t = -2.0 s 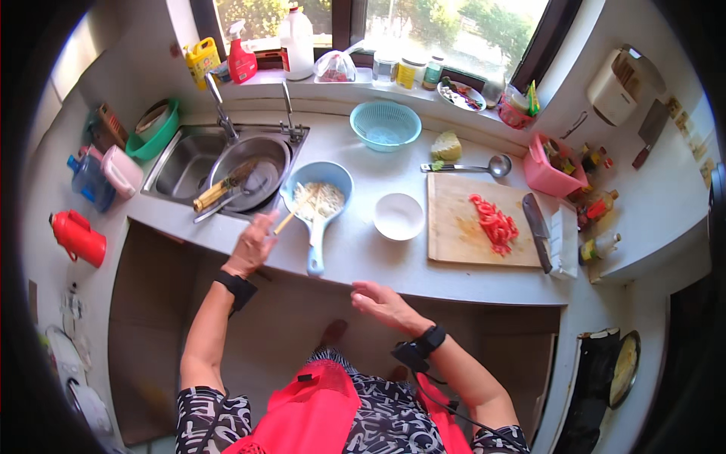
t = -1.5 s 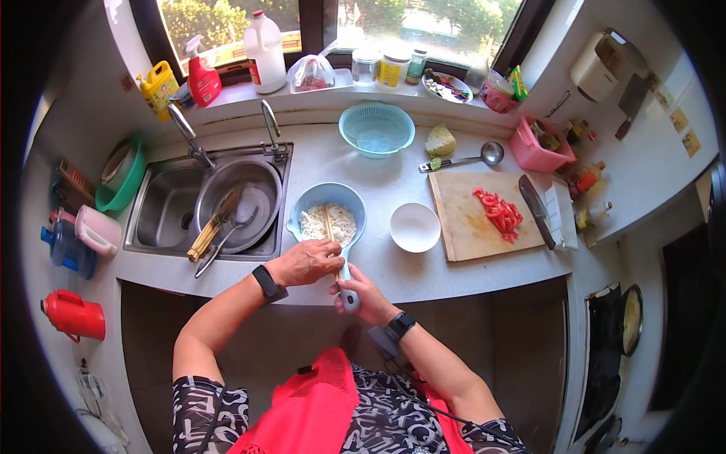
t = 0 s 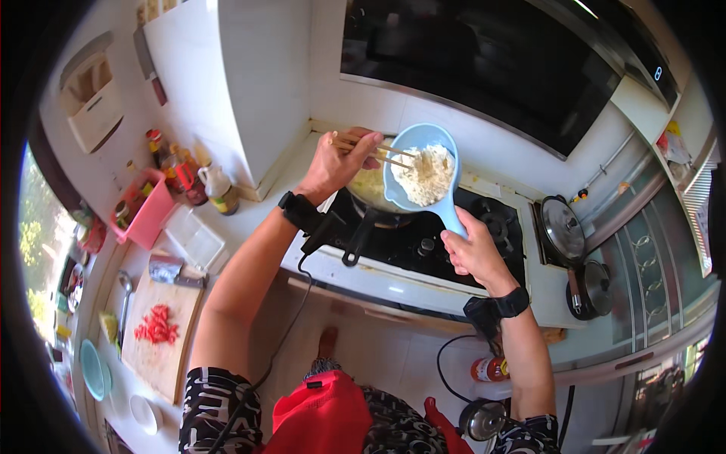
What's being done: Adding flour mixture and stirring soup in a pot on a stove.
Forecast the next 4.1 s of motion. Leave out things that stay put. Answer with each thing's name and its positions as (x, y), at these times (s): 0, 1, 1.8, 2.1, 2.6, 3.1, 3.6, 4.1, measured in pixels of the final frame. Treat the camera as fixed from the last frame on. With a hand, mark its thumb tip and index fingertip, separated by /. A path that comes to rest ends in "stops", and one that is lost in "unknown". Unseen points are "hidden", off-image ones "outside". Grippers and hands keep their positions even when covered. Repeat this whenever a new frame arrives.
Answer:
light blue plastic water scoop: (423, 170) (400, 141) (397, 134) (402, 135) (424, 134) (427, 127) (429, 135) (419, 140)
pair of wooden chopsticks: (374, 152) (374, 138) (356, 135) (372, 139) (379, 133) (387, 128) (377, 144) (391, 150)
left hand: (378, 137)/(377, 144) (375, 128)/(380, 136) (352, 123)/(357, 131) (370, 128)/(374, 136) unknown
right hand: (443, 236)/(440, 211) (427, 199)/(429, 186) (420, 189)/(426, 172) (425, 187)/(432, 171) (443, 189)/(452, 172) (445, 184)/(452, 168) (445, 195)/(454, 176) (438, 203)/(448, 183)

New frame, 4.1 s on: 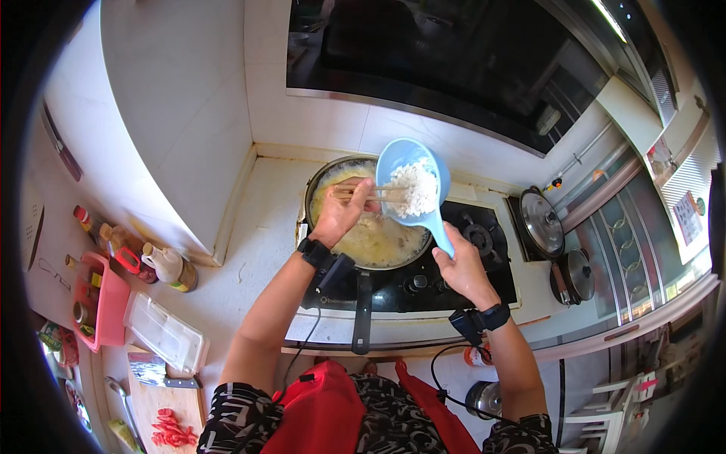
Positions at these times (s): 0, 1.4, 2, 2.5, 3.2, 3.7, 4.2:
light blue plastic water scoop: (412, 184) (392, 168) (403, 175) (410, 177) (435, 174) (410, 159) (410, 166)
pair of wooden chopsticks: (372, 193) (370, 178) (365, 160) (380, 190) (376, 181) (348, 173) (358, 152)
left hand: (369, 182)/(374, 188) (371, 165)/(376, 169) (363, 147)/(368, 158) (387, 177)/(390, 183) (376, 170)/(379, 176) (351, 162)/(349, 165) (358, 143)/(363, 145)
right hand: (436, 250)/(443, 222) (415, 235)/(419, 212) (424, 247)/(426, 219) (431, 245)/(434, 216) (446, 242)/(450, 213) (428, 222)/(431, 195) (443, 237)/(443, 208)

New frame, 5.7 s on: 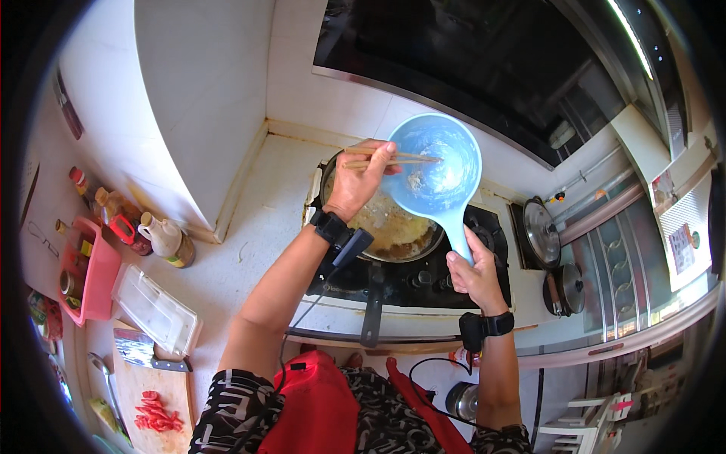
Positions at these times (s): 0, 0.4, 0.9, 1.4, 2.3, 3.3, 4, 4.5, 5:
light blue plastic water scoop: (433, 169) (438, 170) (433, 175) (428, 172) (436, 176) (481, 195) (493, 203) (482, 198) (473, 197)
pair of wooden chopsticks: (391, 158) (416, 188) (411, 151) (379, 165) (399, 185) (355, 180) (405, 205) (362, 182) (352, 211)
left hand: (391, 144)/(396, 154) (418, 181)/(420, 184) (413, 151)/(415, 150) (375, 149)/(381, 153) (403, 178)/(407, 181) (367, 163)/(363, 181) (419, 209)/(413, 203) (366, 183)/(361, 177) (367, 211)/(356, 211)
right hand: (449, 256)/(454, 223) (450, 253)/(455, 221) (449, 261)/(455, 228) (444, 259)/(451, 229) (447, 262)/(457, 226) (474, 275)/(489, 245) (484, 275)/(499, 249) (477, 273)/(488, 249) (470, 272)/(484, 246)

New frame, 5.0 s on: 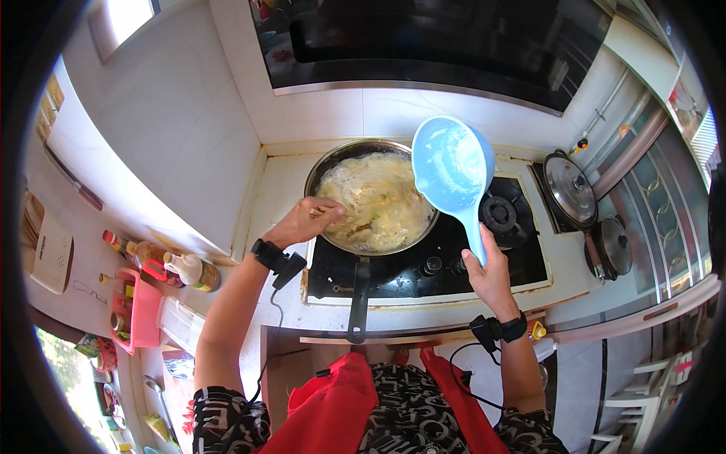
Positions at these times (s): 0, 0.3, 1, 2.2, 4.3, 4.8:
light blue plastic water scoop: (453, 168) (458, 167) (471, 170) (462, 173) (465, 180) (466, 188)
pair of wooden chopsticks: (332, 213) (349, 210) (342, 176) (341, 184) (331, 198) (335, 187)
left hand: (344, 210)/(341, 212) (359, 201)/(362, 207) (351, 169)/(351, 173) (345, 177)/(343, 179) (336, 178)/(334, 195) (327, 175)/(328, 178)
right hand: (468, 251)/(479, 219) (472, 253)/(481, 223) (481, 257)/(489, 228) (472, 260)/(482, 230) (476, 262)/(484, 232) (481, 274)/(488, 246)

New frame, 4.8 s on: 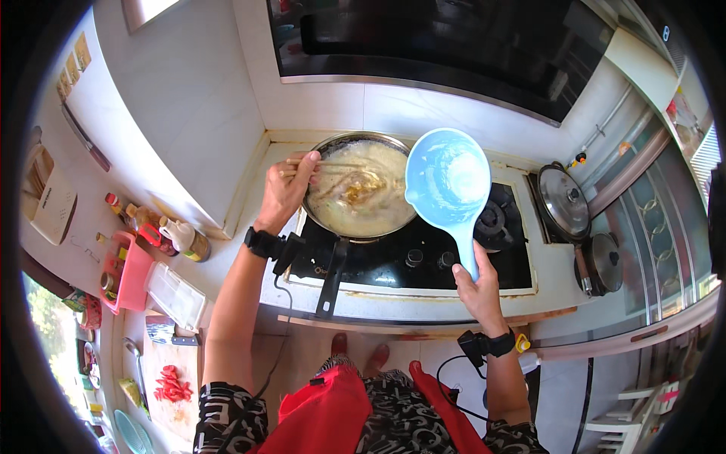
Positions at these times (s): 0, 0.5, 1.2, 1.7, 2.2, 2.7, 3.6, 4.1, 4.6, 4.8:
light blue plastic water scoop: (448, 180) (455, 243) (282, 398) outside hidden hidden hidden hidden hidden hidden
pair of wooden chopsticks: (322, 168) (304, 196) (194, 444) hidden outside outside outside outside outside outside
left hand: (314, 156)/(317, 160) (297, 186)/(303, 181) (165, 443)/(182, 437) unknown
right hand: (457, 266)/(466, 240) (443, 335)/(456, 305) outside/(336, 433) outside unknown

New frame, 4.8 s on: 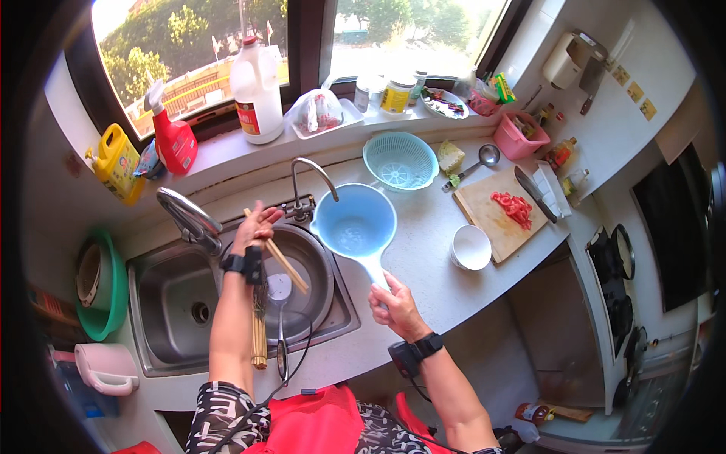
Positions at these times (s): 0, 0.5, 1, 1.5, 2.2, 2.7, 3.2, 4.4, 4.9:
light blue plastic water scoop: (355, 224) (462, 331) (536, 442) outside outside hidden hidden hidden hidden
pair of wooden chopsticks: (277, 252) (447, 326) outside outside outside hidden hidden hidden hidden
left hand: (258, 200)/(273, 209) (439, 316)/(435, 321) outside outside outside unknown
right hand: (375, 288)/(371, 270) (456, 398)/(457, 375) outside outside outside unknown

